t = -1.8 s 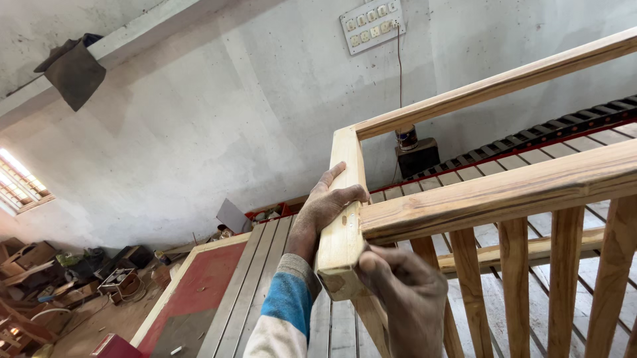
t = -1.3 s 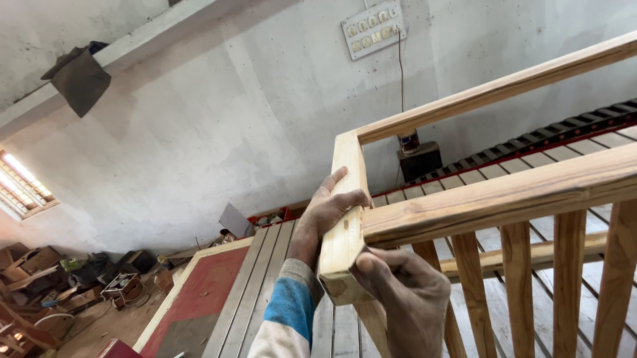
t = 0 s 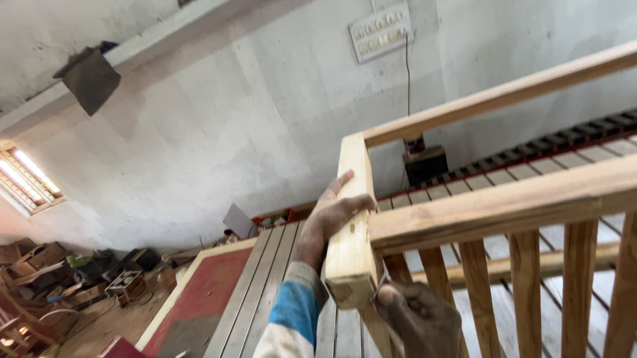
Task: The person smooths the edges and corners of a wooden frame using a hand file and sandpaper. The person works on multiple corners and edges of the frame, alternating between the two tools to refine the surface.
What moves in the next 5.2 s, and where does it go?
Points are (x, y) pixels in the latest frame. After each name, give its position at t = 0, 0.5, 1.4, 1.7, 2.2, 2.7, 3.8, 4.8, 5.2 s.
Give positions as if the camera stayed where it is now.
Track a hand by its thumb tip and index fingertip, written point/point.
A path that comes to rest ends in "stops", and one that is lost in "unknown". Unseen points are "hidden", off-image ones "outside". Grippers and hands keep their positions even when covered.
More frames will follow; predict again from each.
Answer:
folded brown sandpaper: (382, 283) (371, 270) (381, 289) (385, 290) (367, 277) (378, 276) (380, 296) (378, 278) (380, 297)
right hand: (383, 278)/(384, 290) (380, 275)/(376, 272) (379, 289)/(388, 289) (369, 285)/(382, 290) (376, 275)/(381, 275) (379, 282)/(386, 286) (378, 288)/(386, 293) (383, 277)/(388, 276) (375, 293)/(384, 293)

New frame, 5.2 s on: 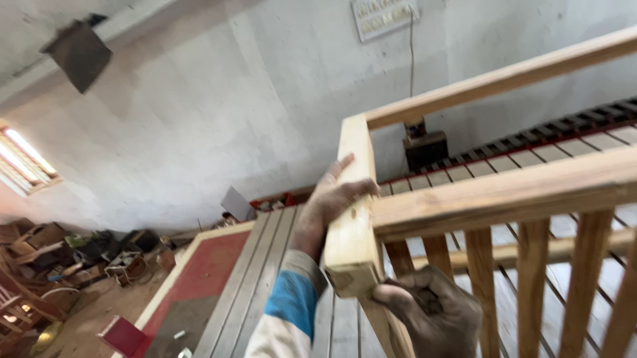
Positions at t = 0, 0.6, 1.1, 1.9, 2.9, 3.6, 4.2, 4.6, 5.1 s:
folded brown sandpaper: (386, 284) (390, 283) (386, 272) (380, 265) (382, 289) (381, 266) (372, 262) (381, 269) (378, 264)
right hand: (381, 280)/(390, 280) (384, 274)/(391, 281) (376, 272)/(391, 274) (383, 271)/(390, 271) (382, 281)/(391, 281) (387, 270)/(387, 274) (374, 268)/(380, 270) (386, 272)/(386, 276) (386, 269)/(386, 272)

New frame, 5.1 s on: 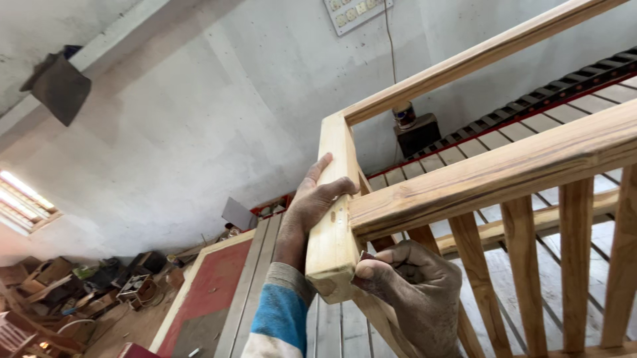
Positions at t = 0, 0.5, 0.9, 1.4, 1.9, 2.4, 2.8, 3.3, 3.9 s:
folded brown sandpaper: (364, 261) (362, 269) (359, 261) (367, 258) (378, 275) (371, 262) (370, 284) (370, 271) (370, 275)
left hand: (350, 190)/(328, 158) (355, 185)/(332, 154) (354, 191)/(332, 161) (356, 187)/(334, 155) (360, 182)/(335, 150) (351, 187)/(329, 157) (358, 184)/(332, 151) stops
right hand: (372, 265)/(373, 267) (364, 268)/(370, 272) (368, 264)/(372, 267) (372, 263)/(376, 264) (375, 268)/(379, 270) (368, 265)/(376, 269) (366, 276)/(379, 280) (366, 268)/(381, 276) (366, 271)/(382, 274)

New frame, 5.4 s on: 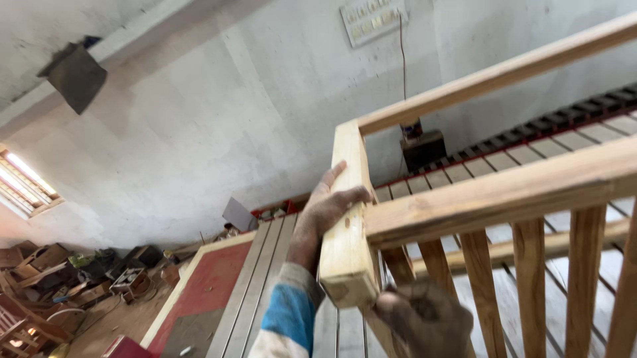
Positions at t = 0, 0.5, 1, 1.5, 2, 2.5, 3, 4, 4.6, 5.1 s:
folded brown sandpaper: (388, 291) (375, 267) (434, 317) (491, 339) outside outside (599, 65) (448, 331) (433, 328) (436, 339)
slatted wooden frame: (530, 226) (530, 226) (530, 226) (530, 226) (530, 226) (588, 241) (540, 198) (554, 195) stops
left hand: (369, 194)/(344, 158) (360, 197)/(338, 166) (364, 191)/(340, 160) (386, 203)/(386, 177) (380, 224)/(402, 193) (387, 195)/(401, 189) (381, 192)/(398, 198) (445, 206)/(432, 221) (431, 214)/(433, 221) (429, 212)/(434, 224)
right hand: (386, 287)/(389, 291) (371, 271)/(377, 275) (448, 306)/(441, 320) (501, 330)/(487, 319) outside outside (619, 79)/(598, 70) outside/(477, 300) (452, 339)/(475, 272) (438, 357)/(464, 288)

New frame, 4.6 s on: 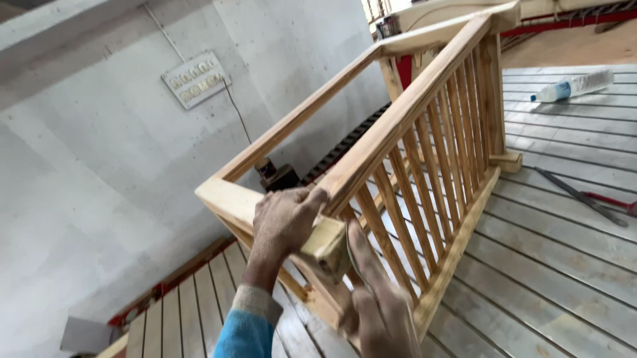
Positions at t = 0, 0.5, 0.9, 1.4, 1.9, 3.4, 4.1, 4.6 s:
folded brown sandpaper: (352, 259) (357, 261) (350, 223) (352, 211) (352, 206) (364, 222) (362, 238) (357, 232)
left hand: (320, 189)/(321, 199) (318, 187)/(323, 199) (317, 184)/(320, 200) (319, 178)/(316, 198) (323, 171)/(314, 191) (318, 170)/(312, 188) (317, 173)/(316, 193) (316, 173)/(315, 194)
right hand: (365, 256)/(359, 211) (363, 271)/(358, 221) (363, 267)/(356, 225) (361, 241)/(351, 195) (361, 236)/(356, 193) (364, 236)/(359, 196) (365, 258)/(355, 210) (364, 259)/(354, 208)

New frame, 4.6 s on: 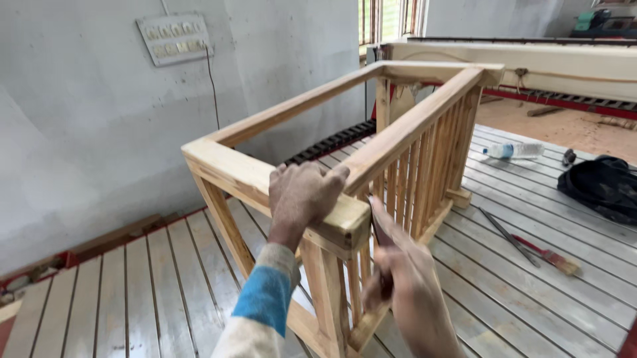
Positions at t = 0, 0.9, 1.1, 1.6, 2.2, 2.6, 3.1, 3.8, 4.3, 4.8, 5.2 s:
folded brown sandpaper: (379, 231) (377, 226) (381, 253) (379, 254) (373, 236) (367, 250) (367, 241) (369, 233) (366, 237) (364, 251) (363, 243)
left hand: (344, 168)/(329, 189) (343, 175)/(330, 195) (344, 173)/(333, 190) (342, 172)/(332, 193) (337, 175)/(327, 198) (334, 179)/(327, 204) (331, 179)/(322, 202) (330, 182)/(326, 202) (329, 181)/(325, 205) (330, 177)/(321, 204) (329, 175)/(322, 197)
right hand: (387, 257)/(375, 209) (387, 245)/(370, 199) (384, 261)/(372, 211) (387, 267)/(372, 216) (383, 274)/(366, 225) (376, 253)/(363, 214) (379, 269)/(364, 226) (378, 259)/(362, 217) (372, 250)/(353, 220) (380, 267)/(366, 254) (375, 274)/(360, 229)

